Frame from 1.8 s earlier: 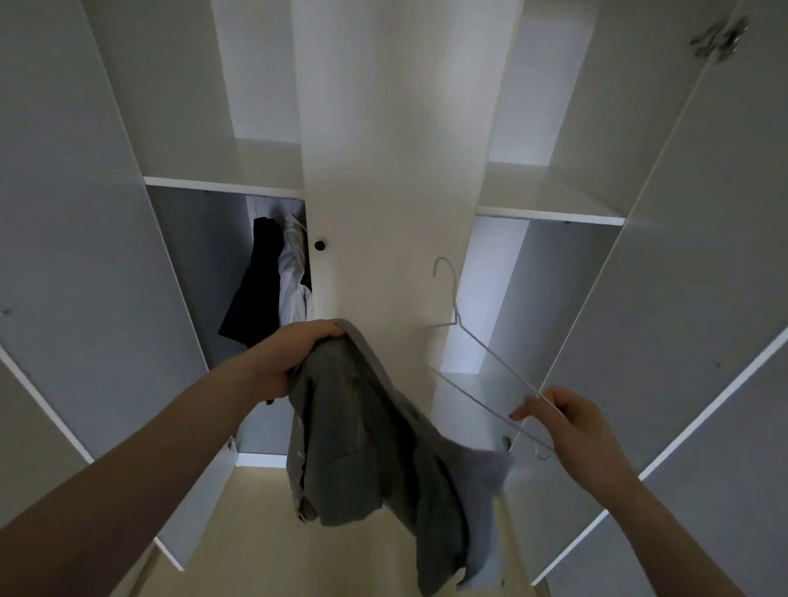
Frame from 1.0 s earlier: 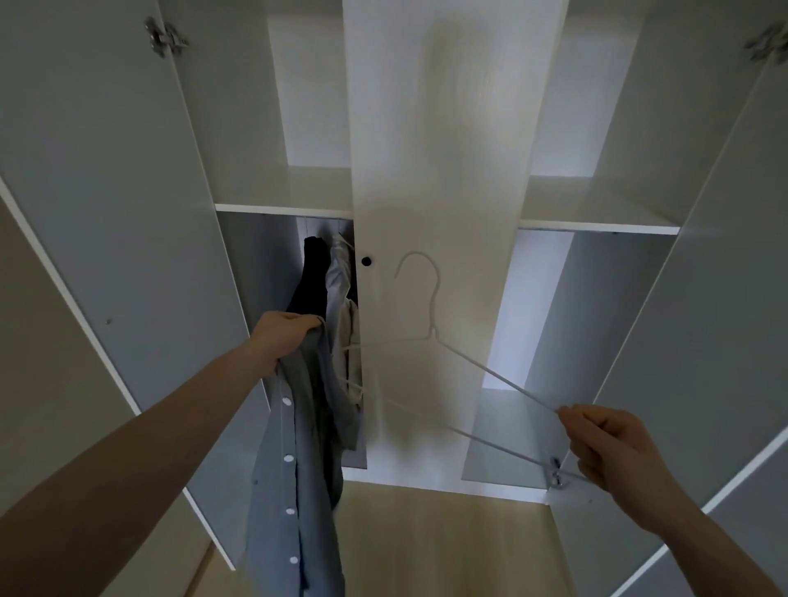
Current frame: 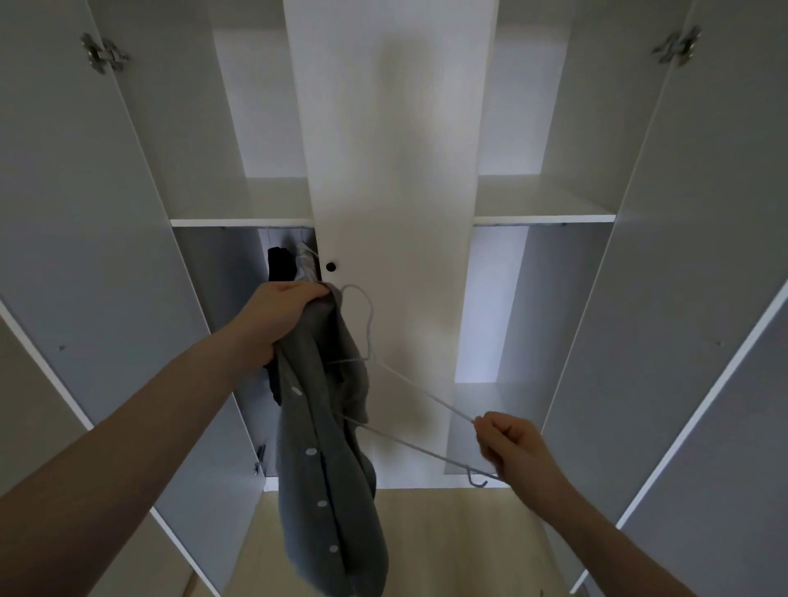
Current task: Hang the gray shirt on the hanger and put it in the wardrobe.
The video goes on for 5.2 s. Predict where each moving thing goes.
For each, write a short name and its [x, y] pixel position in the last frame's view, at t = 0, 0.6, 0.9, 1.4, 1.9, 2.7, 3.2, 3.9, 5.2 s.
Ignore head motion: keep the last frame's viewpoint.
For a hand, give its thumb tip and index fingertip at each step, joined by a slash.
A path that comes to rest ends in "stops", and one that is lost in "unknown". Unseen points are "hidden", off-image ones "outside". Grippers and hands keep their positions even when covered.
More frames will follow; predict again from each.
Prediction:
gray button-up shirt: [325, 443] [369, 423] [378, 416] [359, 413] [367, 436] [386, 418] [405, 424] [307, 439] [378, 435]
white clothes hanger: [376, 375] [437, 363] [440, 353] [405, 332] [409, 303] [384, 321] [376, 284] [404, 297] [358, 317]
left hand: [327, 286]/[333, 299] [365, 306]/[386, 312] [382, 429]/[391, 408] [353, 305]/[343, 304] [360, 293]/[346, 300] [337, 314]/[323, 323] [332, 292]/[328, 310] [342, 300]/[324, 311] [297, 320]/[288, 331]
right hand: [474, 420]/[495, 454] [497, 440]/[504, 482] [506, 426]/[521, 469] [520, 415]/[490, 425] [419, 418]/[411, 418] [475, 323]/[462, 337] [438, 398]/[459, 390] [419, 429]/[426, 400] [490, 297]/[481, 310]

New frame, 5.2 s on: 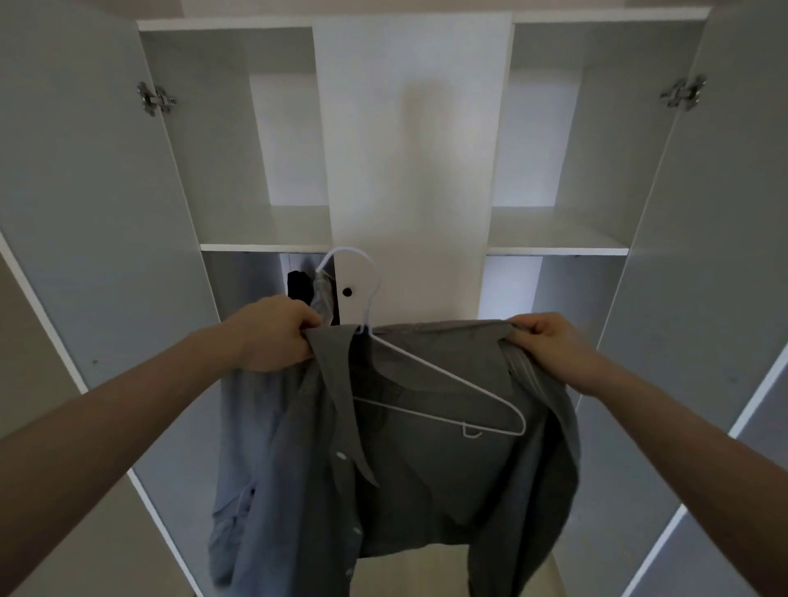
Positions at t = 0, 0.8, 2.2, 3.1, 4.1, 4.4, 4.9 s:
gray button-up shirt: [388, 455] [400, 409] [521, 434] [523, 347] [495, 342] [489, 347] [484, 349]
white clothes hanger: [373, 341] [381, 289] [570, 337] [538, 289] hidden hidden hidden
left hand: [316, 342]/[307, 351] [328, 305]/[329, 315] [473, 329]/[478, 310] [473, 249]/[479, 196] [460, 263]/[471, 200] stops
right hand: [499, 326]/[490, 338] [467, 378]/[449, 361] [593, 400]/[589, 422] [549, 328]/[547, 339] [502, 283]/[498, 291] [490, 295]/[487, 300] [486, 303]/[487, 306]

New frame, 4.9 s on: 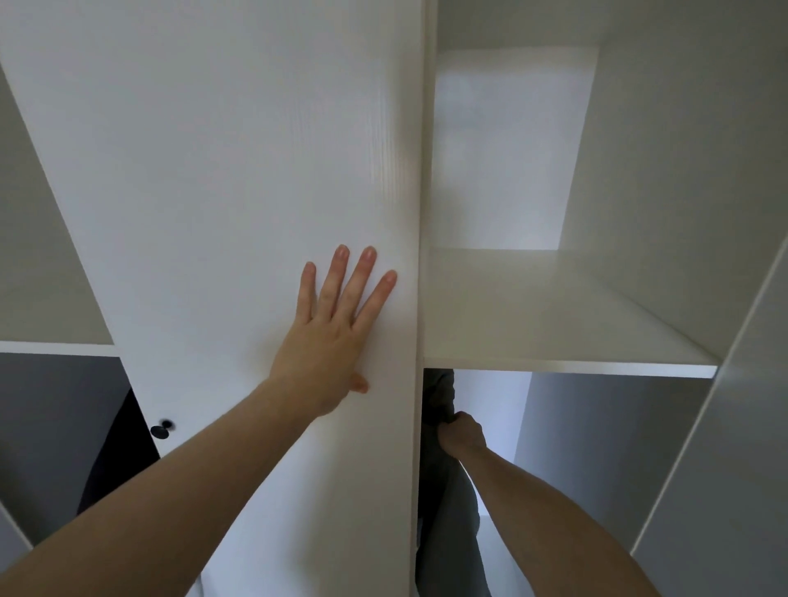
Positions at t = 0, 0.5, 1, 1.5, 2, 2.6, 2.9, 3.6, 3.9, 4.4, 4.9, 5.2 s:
gray button-up shirt: [446, 492] [449, 522] [455, 536] [455, 536] [455, 536] [455, 536] hidden hidden hidden hidden hidden hidden
white wardrobe door with black knob: [739, 468] [739, 468] [739, 468] [739, 468] outside [661, 400] [630, 360] [581, 337] [544, 347] stops
white wardrobe door with black knob: [265, 326] [265, 326] [265, 326] [265, 326] [265, 326] [265, 326] [265, 326] [282, 329] [268, 342] [167, 412] outside outside
left hand: [368, 387]/[377, 269] [372, 382]/[376, 272] [415, 479]/[442, 371] outside outside [154, 564]/[172, 464] [112, 491]/[102, 409] [155, 425]/[149, 377] [140, 413]/[142, 398] [48, 537]/[16, 527] outside outside
right hand: [445, 424]/[448, 424] [460, 474]/[472, 456] outside unknown

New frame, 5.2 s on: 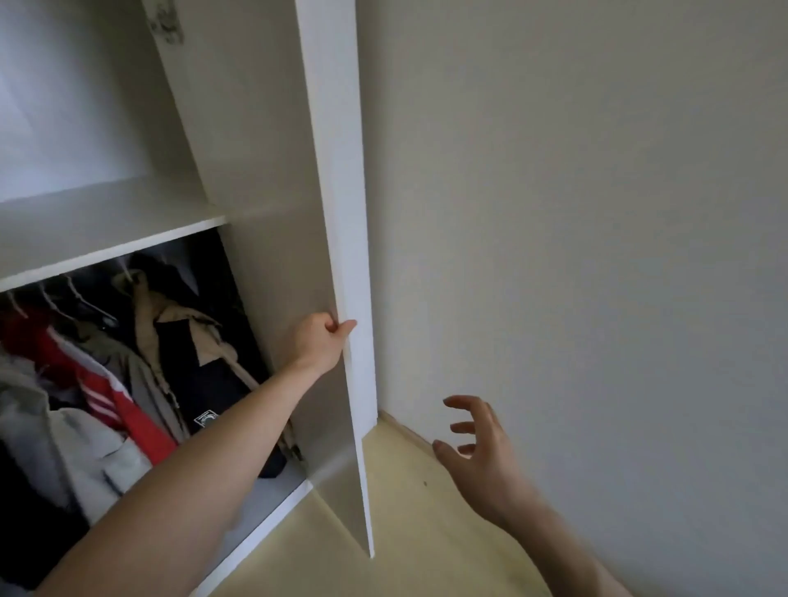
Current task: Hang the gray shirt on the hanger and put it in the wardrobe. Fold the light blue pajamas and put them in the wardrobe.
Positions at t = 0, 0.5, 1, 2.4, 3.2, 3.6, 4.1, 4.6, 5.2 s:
left hand: [353, 319]/[333, 345] [473, 399]/[471, 395] outside unknown
right hand: [435, 439]/[446, 401] [558, 480]/[573, 449] outside unknown

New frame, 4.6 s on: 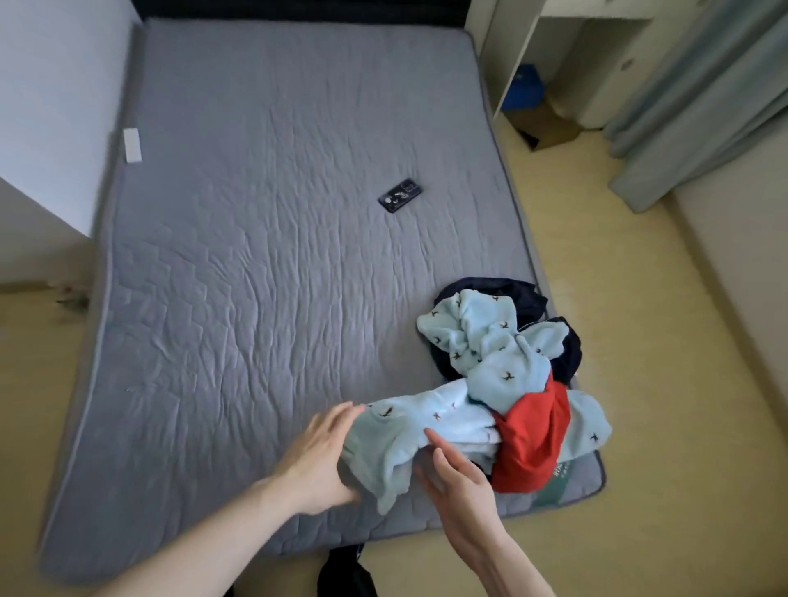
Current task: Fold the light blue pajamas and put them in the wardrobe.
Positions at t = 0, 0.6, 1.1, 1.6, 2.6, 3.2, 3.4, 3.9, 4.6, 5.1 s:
light blue patterned pajama top: [412, 433] [231, 442] outside outside outside outside outside outside outside outside
left hand: [365, 489]/[361, 404] [68, 329]/[108, 338] unknown
right hand: [432, 456]/[422, 438] [355, 420]/[356, 371] outside unknown

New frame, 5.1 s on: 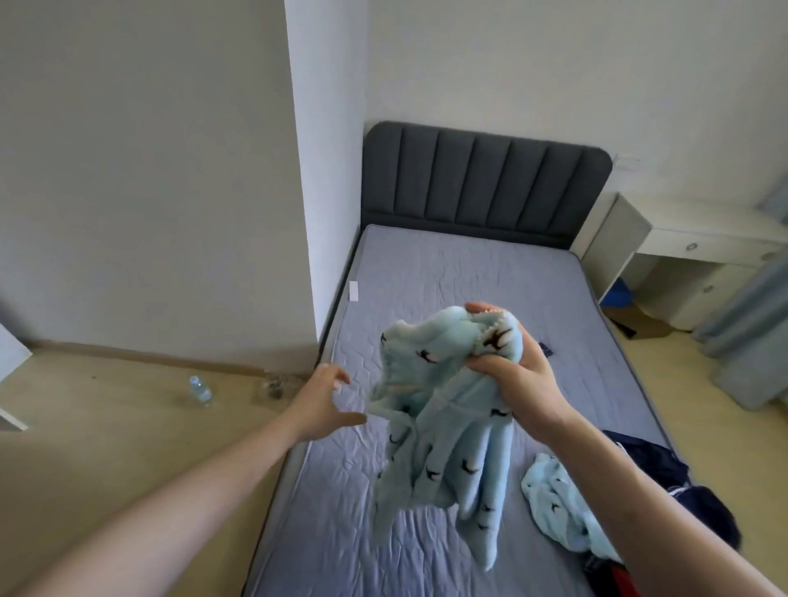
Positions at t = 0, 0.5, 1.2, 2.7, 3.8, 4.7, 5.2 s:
light blue patterned pajama top: [446, 425] [491, 424] [460, 503] [425, 470] [421, 476] [420, 496] [413, 495]
left hand: [366, 419]/[352, 384] [430, 388]/[429, 377] [403, 430]/[382, 447] [336, 495]/[336, 500] [362, 556]/[367, 563] [385, 581]/[401, 578] [345, 556]/[344, 561]
right hand: [474, 362]/[467, 313] [563, 338]/[570, 328] [548, 394]/[550, 400] [497, 521]/[496, 525] [468, 580]/[463, 579] outside/[450, 573] [453, 566]/[449, 555]

